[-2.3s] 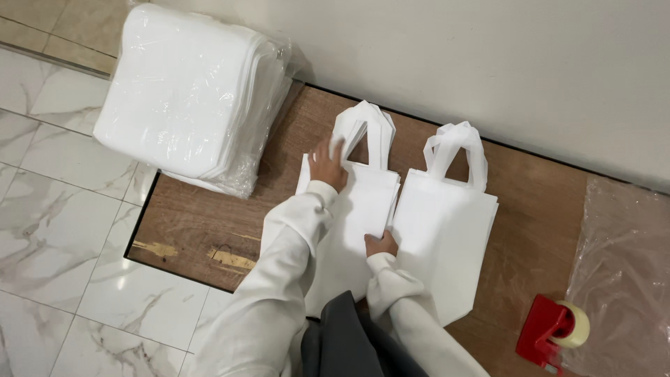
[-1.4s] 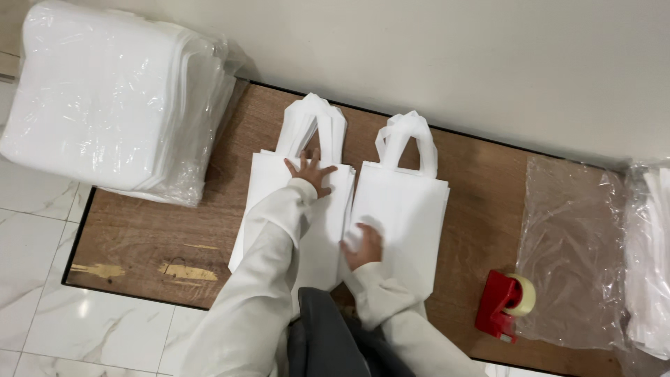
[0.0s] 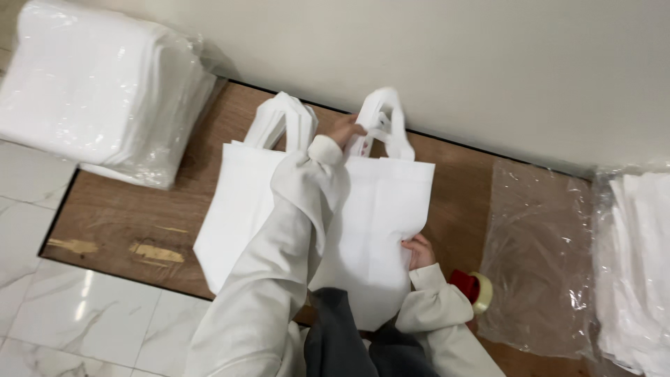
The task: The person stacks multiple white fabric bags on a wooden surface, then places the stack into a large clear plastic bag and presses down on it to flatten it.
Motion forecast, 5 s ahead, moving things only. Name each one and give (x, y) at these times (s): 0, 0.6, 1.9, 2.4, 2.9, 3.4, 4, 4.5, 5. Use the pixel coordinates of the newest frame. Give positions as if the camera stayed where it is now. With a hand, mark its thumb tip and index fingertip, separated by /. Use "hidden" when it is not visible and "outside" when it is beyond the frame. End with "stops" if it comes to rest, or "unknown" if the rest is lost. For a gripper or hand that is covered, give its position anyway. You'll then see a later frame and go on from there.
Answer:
white fabric tote bag: (375, 230) (278, 216) (255, 212) (255, 212) (255, 212) hidden hidden hidden hidden
white fabric tote bag: hidden (363, 230) (363, 236) (400, 240) (398, 249) (321, 213) (270, 217) (260, 212) (247, 210)
left hand: (366, 130)/(361, 115) (248, 137)/(226, 104) (346, 193)/(340, 168) (372, 187)/(356, 182) (381, 183)/(355, 172) (293, 100)/(281, 42) (259, 153)/(260, 114) (291, 184)/(288, 152) (306, 177)/(301, 151)
right hand: (401, 243)/(404, 229) (288, 228)/(301, 230) (385, 238)/(418, 237) (432, 245)/(442, 237) (418, 267)/(414, 254) (349, 237)/(342, 217) (288, 228)/(308, 218) (244, 263)/(263, 220) (327, 245)/(340, 228)

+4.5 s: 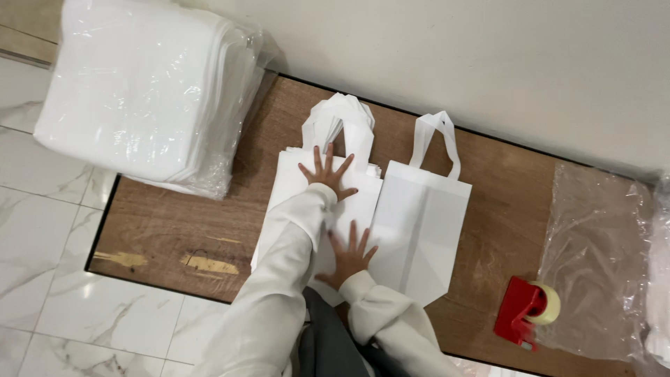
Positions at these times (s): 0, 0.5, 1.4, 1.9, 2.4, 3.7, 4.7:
stack of white fabric bags: (319, 220) (319, 220) (319, 220) (319, 220) (319, 220) (320, 218) (330, 210)
white fabric tote bag: (325, 222) (309, 220) (309, 220) (309, 220) hidden hidden hidden
white fabric tote bag: (417, 230) (417, 230) (418, 230) (462, 239) (391, 210) (321, 217) (330, 210)
left hand: (356, 192)/(353, 157) (373, 185)/(368, 157) (377, 172)/(377, 139) (463, 156)/(462, 168) (412, 75)/(403, 42) (292, 176)/(262, 161) (303, 171)/(281, 165)
right hand: (316, 279)/(330, 232) (387, 252)/(402, 235) (432, 266)/(451, 252) (522, 299)/(505, 286) (368, 257)/(375, 229) (362, 192)/(374, 184) (357, 200)/(380, 184)

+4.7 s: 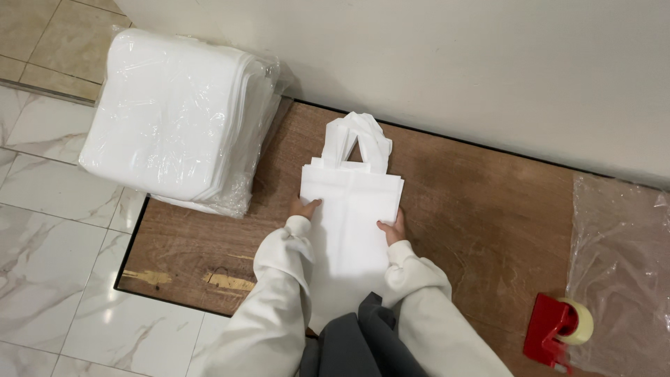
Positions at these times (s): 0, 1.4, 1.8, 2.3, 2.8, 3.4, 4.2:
stack of white fabric bags: (349, 230) (475, 216) stops
empty clear plastic bag: (622, 278) (650, 277) outside outside outside (625, 278) (501, 256)
left hand: (322, 193)/(300, 188) (619, 340)/(613, 322) (619, 245)/(600, 229) (612, 189)/(593, 192) outside (461, 292)/(467, 299) (383, 259)/(389, 216)
right hand: (375, 220)/(397, 204) outside (647, 362)/outside outside outside outside/(641, 200) (444, 244)/(447, 229)

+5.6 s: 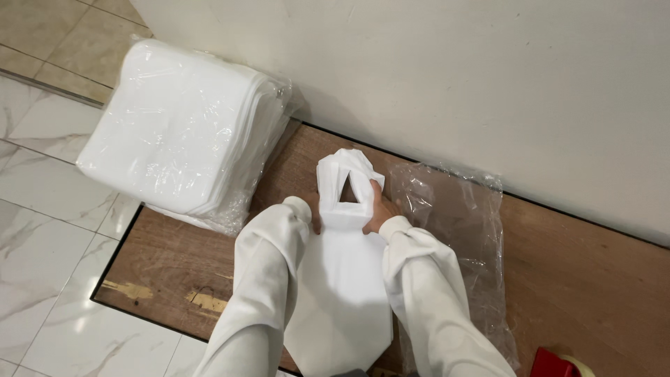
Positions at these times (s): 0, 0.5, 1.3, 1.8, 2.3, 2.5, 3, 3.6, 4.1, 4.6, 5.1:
stack of white fabric bags: (343, 267) (358, 171) (335, 229) (339, 235) (338, 239) (340, 245) (343, 242) (343, 246) (342, 246) (339, 251) (340, 245)
left hand: (324, 224)/(320, 204) (279, 150)/(282, 135) (307, 302)/(305, 284) (327, 308)/(310, 291) (329, 318)/(318, 306) (326, 299)/(315, 285) (339, 284)/(322, 269) (333, 283)/(302, 259) (330, 291)/(286, 261) (331, 297)/(282, 263) (333, 302)/(320, 247)
right hand: (367, 233)/(374, 184) (399, 170)/(465, 87) (360, 312)/(374, 284) (357, 304)/(366, 284) (363, 317)/(372, 308) (356, 301)/(365, 299) (354, 290)/(374, 295) (349, 291)/(396, 263) (352, 299)/(392, 268) (351, 307)/(390, 270) (337, 311)/(340, 243)

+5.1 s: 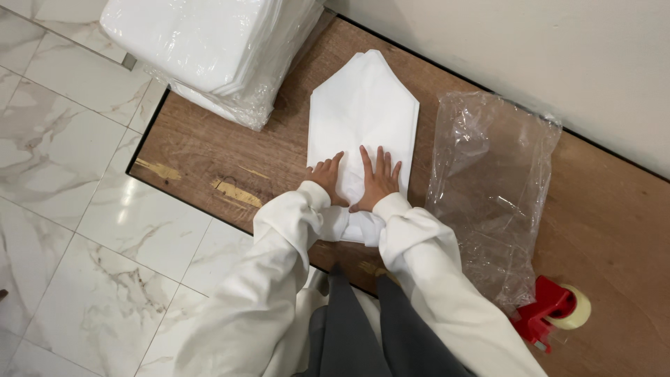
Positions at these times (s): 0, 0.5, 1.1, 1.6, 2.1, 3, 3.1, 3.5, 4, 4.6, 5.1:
stack of white fabric bags: (362, 147) (370, 149) (376, 148) (373, 168) (372, 168) (362, 163) (360, 166) (360, 170) (359, 173) stops
left hand: (348, 206)/(342, 152) (361, 84)/(344, 66) (377, 70)/(357, 56) (363, 120)/(346, 79) (360, 132)/(339, 91) (364, 210)/(348, 159) (356, 252)/(348, 188) (354, 224)/(337, 203) (352, 228)/(334, 203) (346, 221)/(305, 198) (342, 227)/(303, 197)
right hand: (351, 212)/(363, 147) (352, 222)/(351, 184) (353, 240)/(396, 216) (361, 244)/(390, 212) (355, 243)/(408, 203) (362, 235)/(374, 204) (365, 237)/(374, 205) (364, 231)/(381, 202) (361, 238)/(413, 191) (360, 237)/(407, 212) (357, 235)/(397, 218)

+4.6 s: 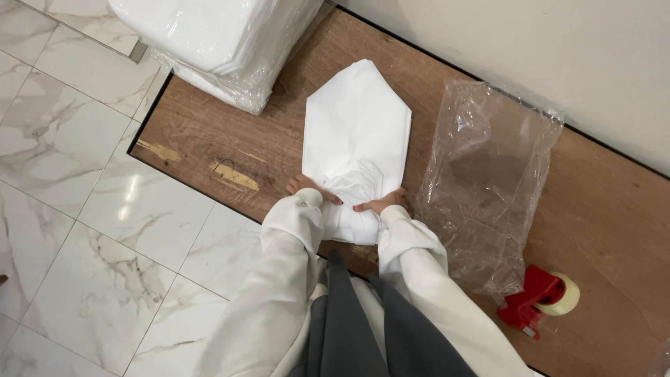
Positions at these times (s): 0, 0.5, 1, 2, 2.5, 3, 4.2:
stack of white fabric bags: (355, 153) (354, 157) (393, 127) (367, 143) (409, 125) (660, 231) (600, 353)
empty clear plastic bag: (487, 186) (487, 186) (487, 186) (487, 186) (487, 186) (487, 186) (515, 169)
left hand: (341, 200)/(302, 178) (337, 205)/(300, 175) (350, 166)/(347, 152) (333, 190)/(327, 151) (380, 116)/(385, 104) (611, 166)/(640, 162) (549, 236)/(557, 239)
right hand: (354, 211)/(401, 190) (352, 211)/(392, 197) (359, 185)/(390, 176) (334, 175)/(337, 185) (364, 135)/(393, 82) (612, 195)/outside (612, 357)/(628, 347)

